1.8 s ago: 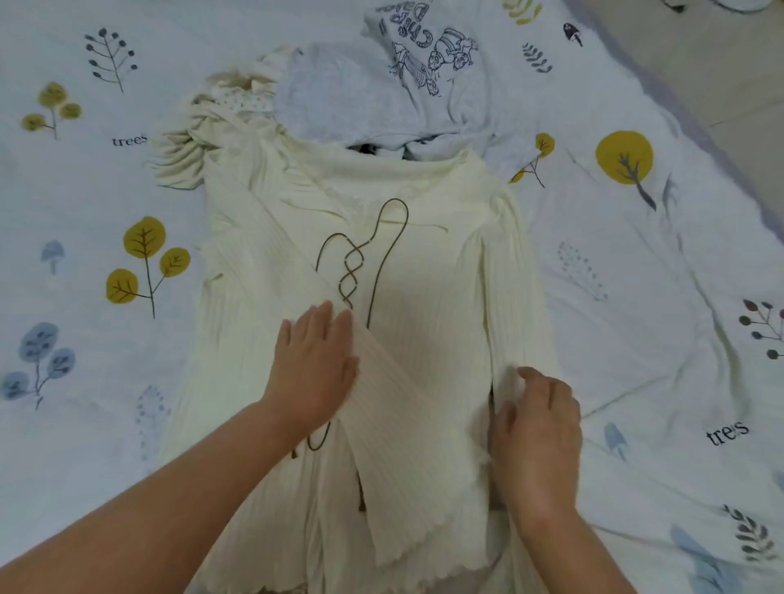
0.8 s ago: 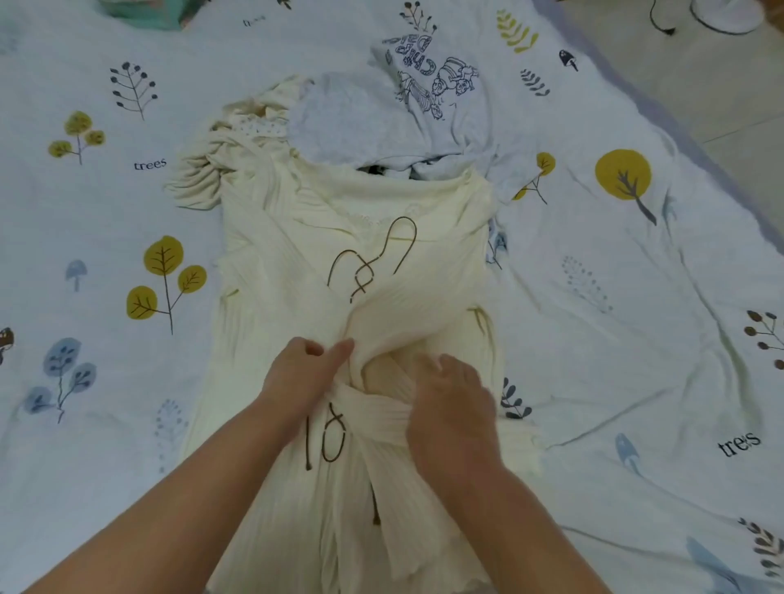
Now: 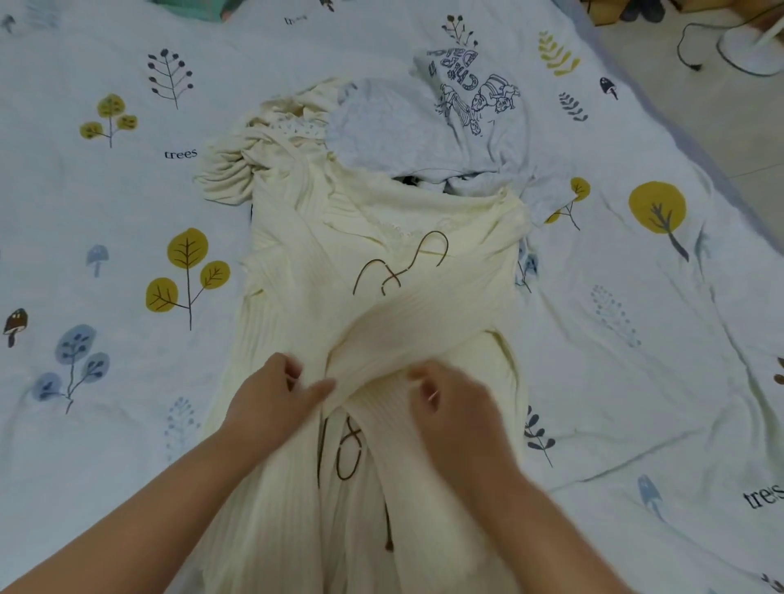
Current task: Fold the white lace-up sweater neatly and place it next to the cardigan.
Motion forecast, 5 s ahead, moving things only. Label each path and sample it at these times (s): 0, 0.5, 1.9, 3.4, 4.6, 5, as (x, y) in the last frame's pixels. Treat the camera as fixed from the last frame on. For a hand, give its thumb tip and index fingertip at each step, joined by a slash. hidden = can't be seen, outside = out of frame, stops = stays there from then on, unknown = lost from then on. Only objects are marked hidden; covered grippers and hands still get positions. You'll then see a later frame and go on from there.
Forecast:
cream lace-up sweater: (380, 361) (380, 355) (374, 360) (368, 388) (380, 337) (387, 318)
left hand: (329, 377)/(303, 373) (303, 391)/(323, 369) (229, 423)/(237, 420) (206, 524)/(226, 502) (259, 253)/(230, 234) (261, 220)/(229, 186)
right hand: (417, 371)/(403, 356) (496, 249)/(497, 250) (491, 245)/(488, 235) (469, 570)/(464, 551) (507, 298)/(520, 297) (516, 274)/(564, 246)

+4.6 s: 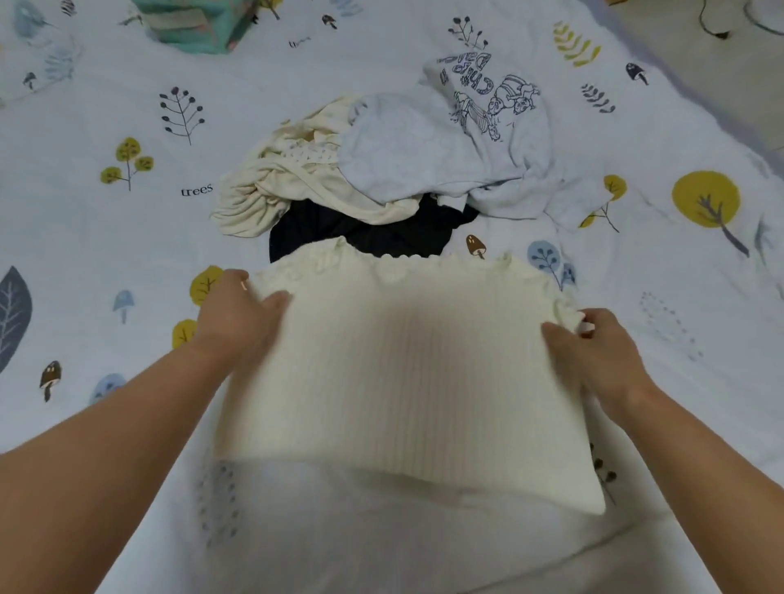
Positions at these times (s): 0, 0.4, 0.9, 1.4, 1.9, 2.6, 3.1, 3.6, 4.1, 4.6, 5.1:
cream lace-up sweater: (410, 367) (417, 344) (406, 344) (400, 350) (379, 356) (276, 323) (307, 334) (298, 336) (232, 369) hidden hidden
left hand: (279, 288)/(248, 271) (278, 256)/(243, 223) (385, 351)/(363, 300) (388, 415)/(382, 377) (400, 408)/(402, 370) (290, 312)/(287, 293) (303, 336)/(282, 288) (283, 340)/(239, 286) (230, 367)/(214, 293) unknown
right hand: (546, 317)/(560, 313) (554, 289)/(606, 254) (445, 365)/(480, 313) (510, 411)/(525, 375) (511, 399)/(510, 397) (317, 348)/(310, 316) (317, 359)/(362, 307) (345, 358)/(386, 304) (291, 397)/(337, 314) unknown

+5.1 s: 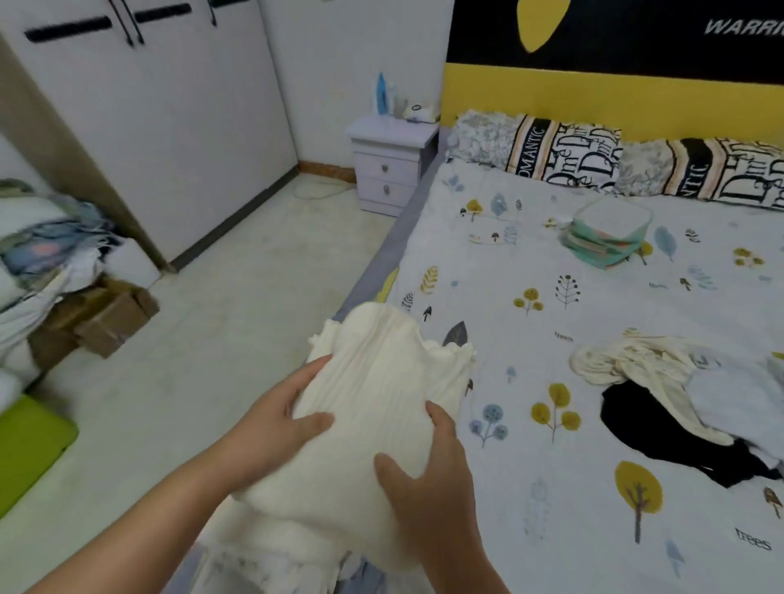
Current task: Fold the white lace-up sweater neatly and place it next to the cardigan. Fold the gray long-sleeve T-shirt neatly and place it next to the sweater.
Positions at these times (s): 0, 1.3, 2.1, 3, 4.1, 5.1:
cream lace-up sweater: (368, 429) (330, 458) (292, 390) stops
gray printed T-shirt: (741, 394) (741, 394) (741, 394) (741, 394) outside outside
left hand: (336, 412)/(339, 355) (297, 450)/(292, 398) (580, 446)/(572, 434) (734, 432)/(733, 410) outside unknown
right hand: (378, 454)/(422, 393) (297, 484)/(345, 434) (629, 506)/(614, 470) outside outside outside

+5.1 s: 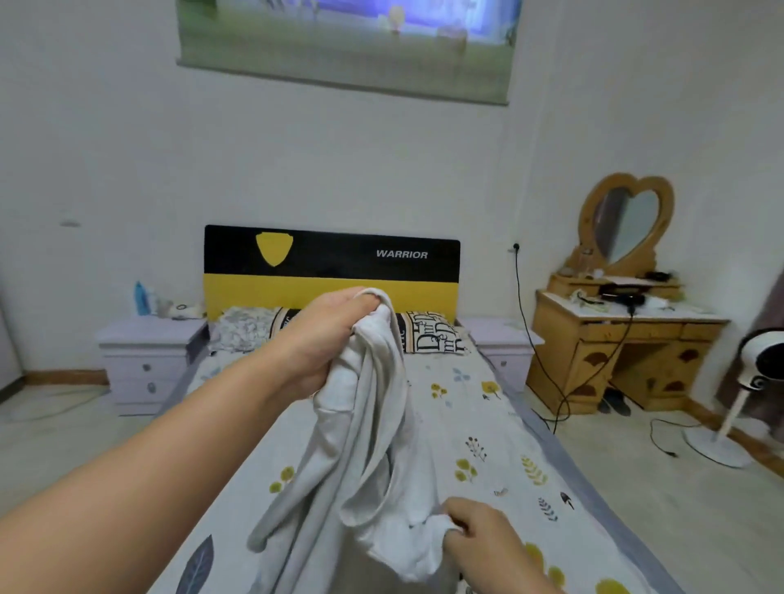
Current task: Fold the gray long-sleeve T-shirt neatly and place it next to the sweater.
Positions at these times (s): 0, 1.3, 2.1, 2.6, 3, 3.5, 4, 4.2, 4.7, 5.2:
gray printed T-shirt: (355, 459) (407, 575) outside outside outside outside outside outside outside outside
left hand: (381, 303)/(384, 320) (271, 393)/(252, 409) (269, 491)/(231, 540) (323, 562)/(293, 585) (327, 554)/(320, 566) outside (265, 583)/(254, 589) outside/(317, 574) outside outside
right hand: (440, 519)/(442, 533) (581, 501)/(575, 529) outside/(765, 566) (535, 568)/(542, 587) (476, 557)/(476, 572) outside/(494, 593) (503, 587)/(520, 582) outside/(454, 568) outside outside

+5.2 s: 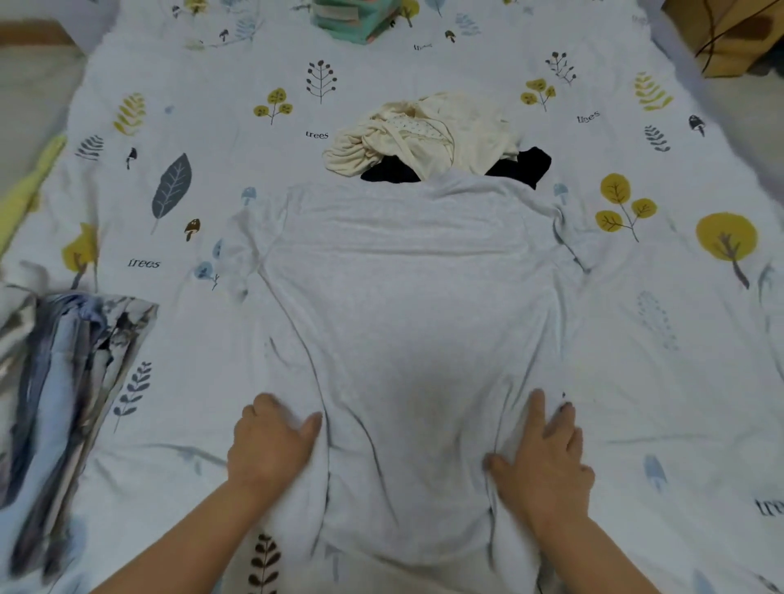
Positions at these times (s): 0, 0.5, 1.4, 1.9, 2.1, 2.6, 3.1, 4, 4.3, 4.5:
gray printed T-shirt: (414, 355) (410, 350) (415, 384) (408, 360) (408, 360) (403, 312) (383, 284) (396, 291) (394, 275) (392, 271)
left hand: (318, 413)/(274, 407) (222, 442)/(218, 476) (227, 496)/(192, 491) (289, 441)/(283, 402) (290, 418)/(284, 410) (224, 275)/(223, 273) (224, 180)/(222, 183) (300, 307)/(287, 272) (267, 323)/(269, 305) (264, 305)/(264, 310)
right hand: (487, 444)/(544, 387) (583, 470)/(586, 477) (571, 491)/(619, 478) (466, 450)/(487, 411) (470, 474)/(487, 424) (388, 303)/(382, 287) (374, 282)/(367, 266) (377, 241)/(372, 243) (316, 263)/(329, 248) (311, 297)/(328, 309)

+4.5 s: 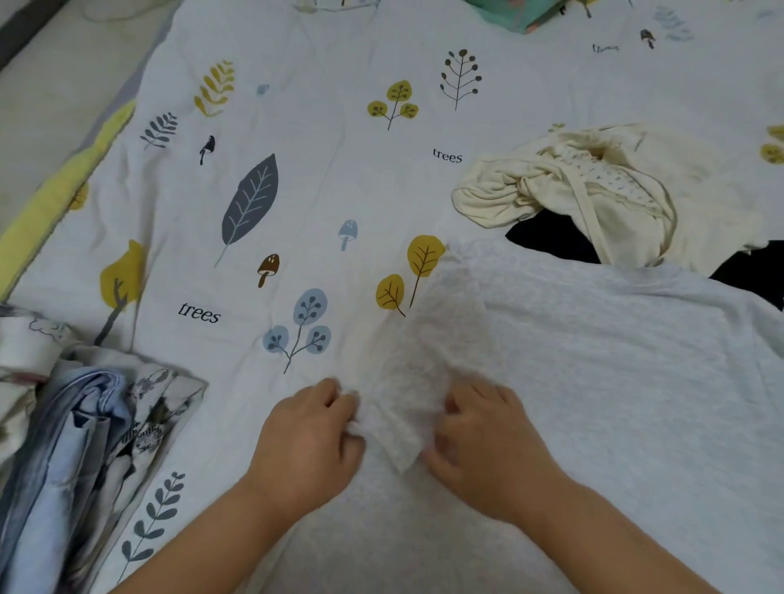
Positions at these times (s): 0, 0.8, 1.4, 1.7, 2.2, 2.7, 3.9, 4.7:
gray printed T-shirt: (564, 435) (547, 429) (609, 468) (623, 476) (690, 486) (649, 466) (635, 457) (598, 524)
left hand: (351, 430)/(348, 430) (426, 435)/(414, 387) (569, 426)/(558, 427) (705, 414)/(701, 394) (775, 411)/(754, 400) (698, 373)/(665, 383) (728, 315)/(731, 275) (595, 492)/(566, 458)
right hand: (427, 444)/(447, 463) (425, 339)/(447, 289) (659, 390)/(636, 373) outside outside outside/(771, 422) (748, 451)/outside (743, 559)/(736, 520)

